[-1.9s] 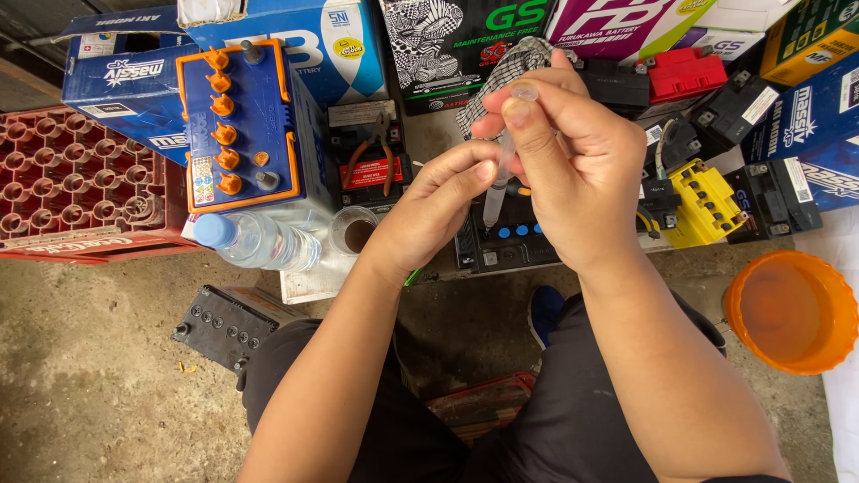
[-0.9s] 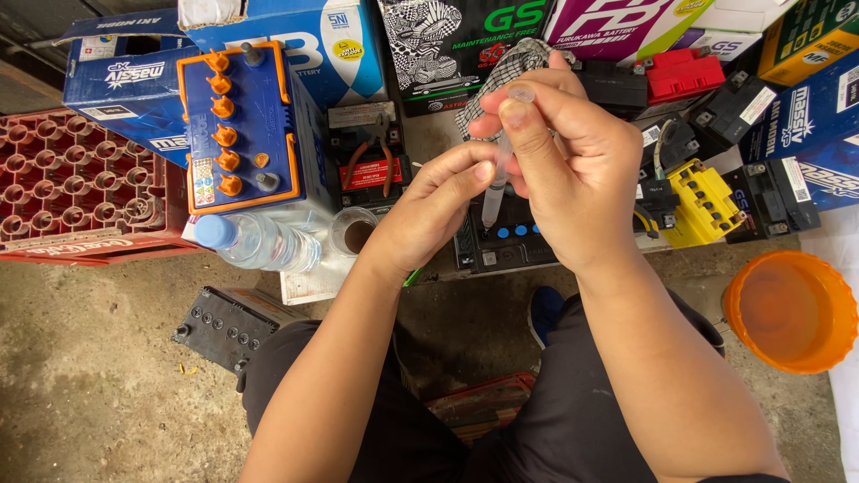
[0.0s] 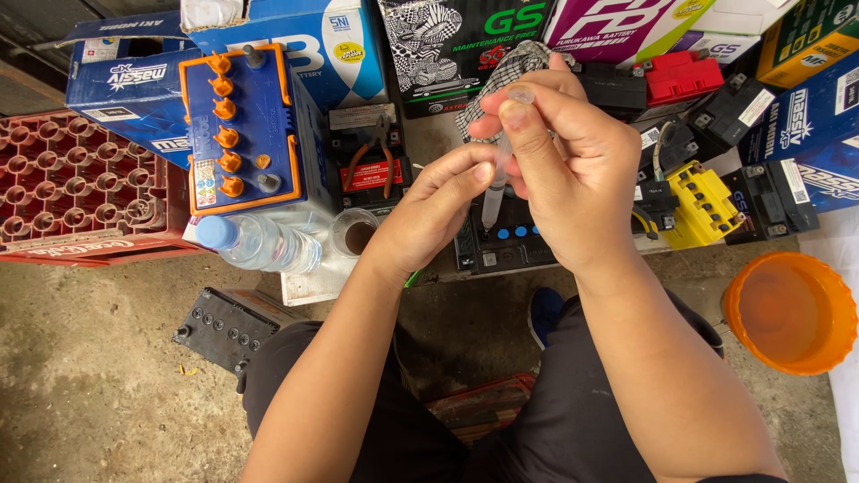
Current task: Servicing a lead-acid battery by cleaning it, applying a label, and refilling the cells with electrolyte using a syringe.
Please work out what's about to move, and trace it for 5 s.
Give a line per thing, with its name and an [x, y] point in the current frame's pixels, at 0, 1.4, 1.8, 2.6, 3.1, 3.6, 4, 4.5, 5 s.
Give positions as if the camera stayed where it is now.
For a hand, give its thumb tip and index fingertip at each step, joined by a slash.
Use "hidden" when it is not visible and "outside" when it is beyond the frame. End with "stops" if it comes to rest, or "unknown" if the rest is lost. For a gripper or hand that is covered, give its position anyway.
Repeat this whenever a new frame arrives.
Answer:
clear plastic syringe with needle: [502, 160] [501, 159] [499, 157] [498, 156] [497, 156] [495, 173] [474, 171] [545, 245] [653, 303]
left hand: [484, 172]/[513, 163] [486, 170]/[515, 170] [484, 169]/[515, 165] [484, 161]/[517, 160] [485, 162]/[519, 161] [482, 179]/[510, 172] [468, 184]/[498, 178] [554, 264]/[588, 233] [648, 321]/[702, 289]
right hand: [504, 111]/[485, 108] [504, 108]/[487, 108] [506, 104]/[486, 100] [499, 87]/[481, 83] [500, 90]/[481, 86] [495, 135]/[474, 114] [550, 203]/[557, 130] [598, 327]/[613, 204] [694, 311]/[704, 269]

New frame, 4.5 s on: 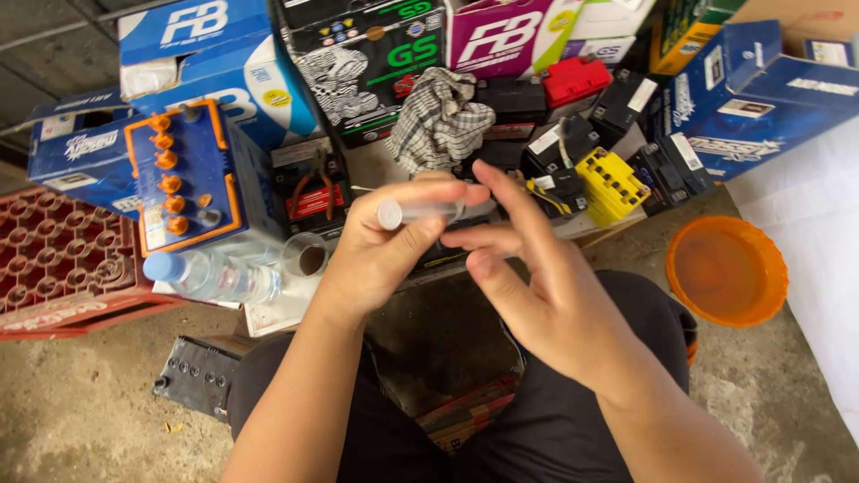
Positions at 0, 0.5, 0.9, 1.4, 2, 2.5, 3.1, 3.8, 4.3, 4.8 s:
clear plastic syringe with needle: [432, 211] [544, 253] [595, 254] [674, 282] [775, 275] [729, 277] [727, 272] [709, 258] stops
left hand: [443, 226]/[463, 196] [544, 269]/[576, 233] [589, 303]/[622, 219] [673, 316]/[718, 249] [738, 308]/[796, 246] [720, 272]/[752, 256] [767, 239]/[747, 256] [717, 217]/[703, 241] stops
right hand: [471, 263]/[481, 172] [582, 256]/[580, 218] [631, 264]/[624, 234] [706, 287]/[693, 260] [785, 314]/[823, 290] [835, 284]/outside [837, 296]/[851, 281] [698, 309]/[690, 312] [629, 313]/[629, 308] [591, 302]/[596, 321]

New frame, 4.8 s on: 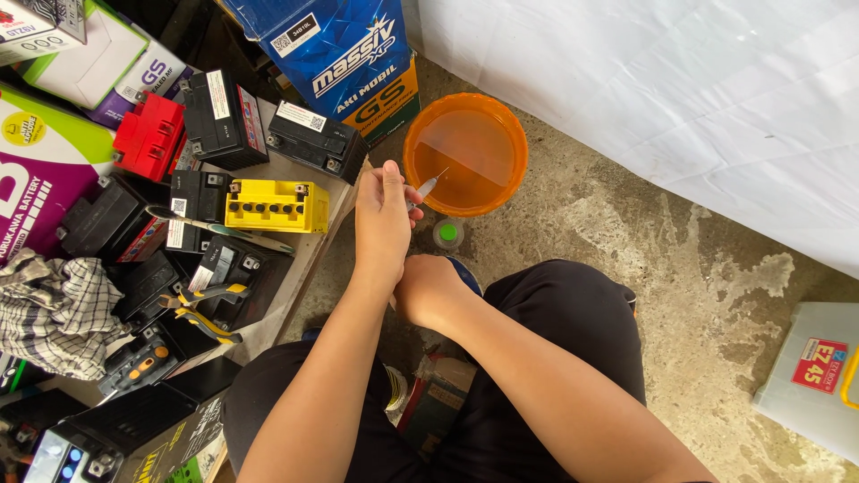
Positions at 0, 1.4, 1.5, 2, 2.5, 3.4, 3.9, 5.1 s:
clear plastic syringe with needle: [417, 195] [421, 199] [423, 200] [413, 193] [403, 204] [419, 186] stops
left hand: [387, 162]/[403, 180] [386, 165]/[400, 179] [385, 165]/[400, 179] [381, 156]/[400, 177] [376, 157]/[400, 171] [398, 175]/[401, 140] [406, 178]/[404, 153] [407, 178]/[391, 170]
right hand: [395, 293]/[413, 303] [397, 288]/[418, 297] [399, 287]/[413, 295] [428, 237]/[443, 220] [427, 210]/[414, 178] [426, 214]/[426, 151] [428, 211]/[425, 171] [392, 243]/[407, 241]

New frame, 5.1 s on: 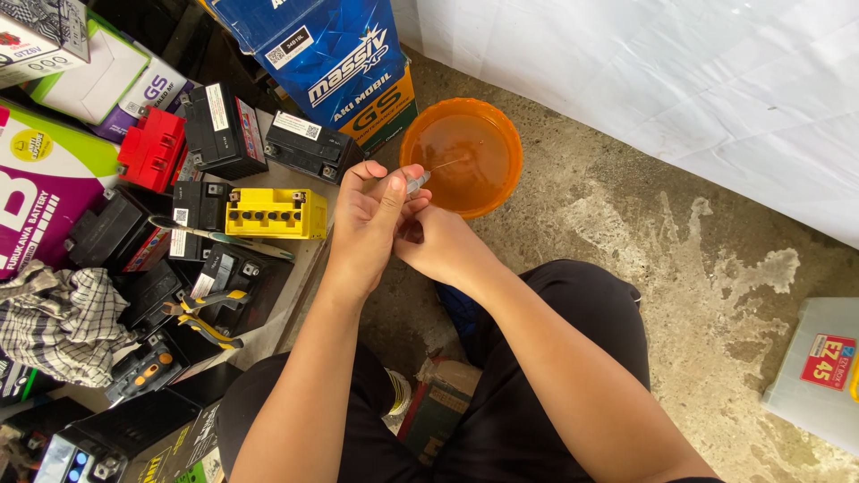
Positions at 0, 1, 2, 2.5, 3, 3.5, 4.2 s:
clear plastic syringe with needle: [413, 184] [415, 188] [415, 189] [413, 192] [411, 191] [373, 208] [275, 373]
left hand: [396, 180]/[382, 172] [390, 181]/[369, 184] [381, 180]/[362, 192] [383, 182]/[359, 196] [386, 180]/[359, 197] [334, 204]/[325, 208] [248, 407]/[224, 363]
right hand: [386, 246]/[402, 242] [398, 240]/[408, 242] [406, 242]/[408, 243] [405, 245]/[407, 245] [404, 242]/[407, 245] [378, 268]/[390, 263] [312, 363]/[294, 323]

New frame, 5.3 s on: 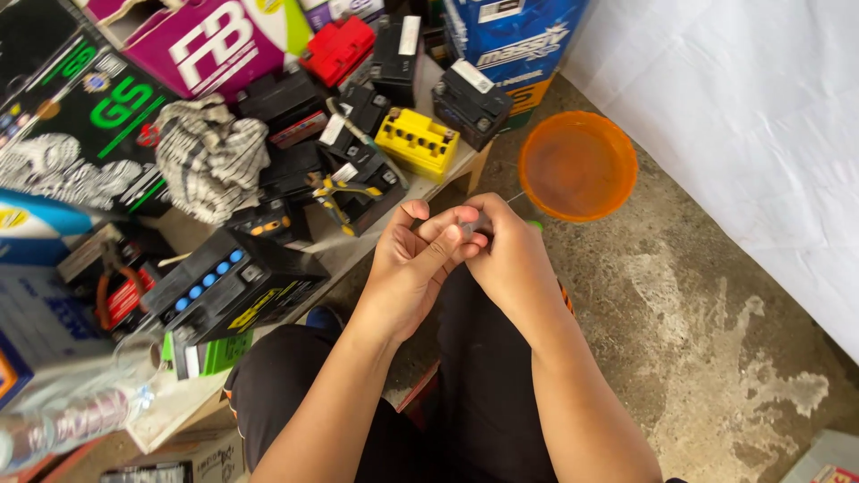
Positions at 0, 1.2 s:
clear plastic syringe with needle: [471, 229] [77, 243]
left hand: [451, 228]/[427, 212] [51, 280]/[46, 248]
right hand: [467, 245]/[460, 210] [103, 284]/[11, 195]

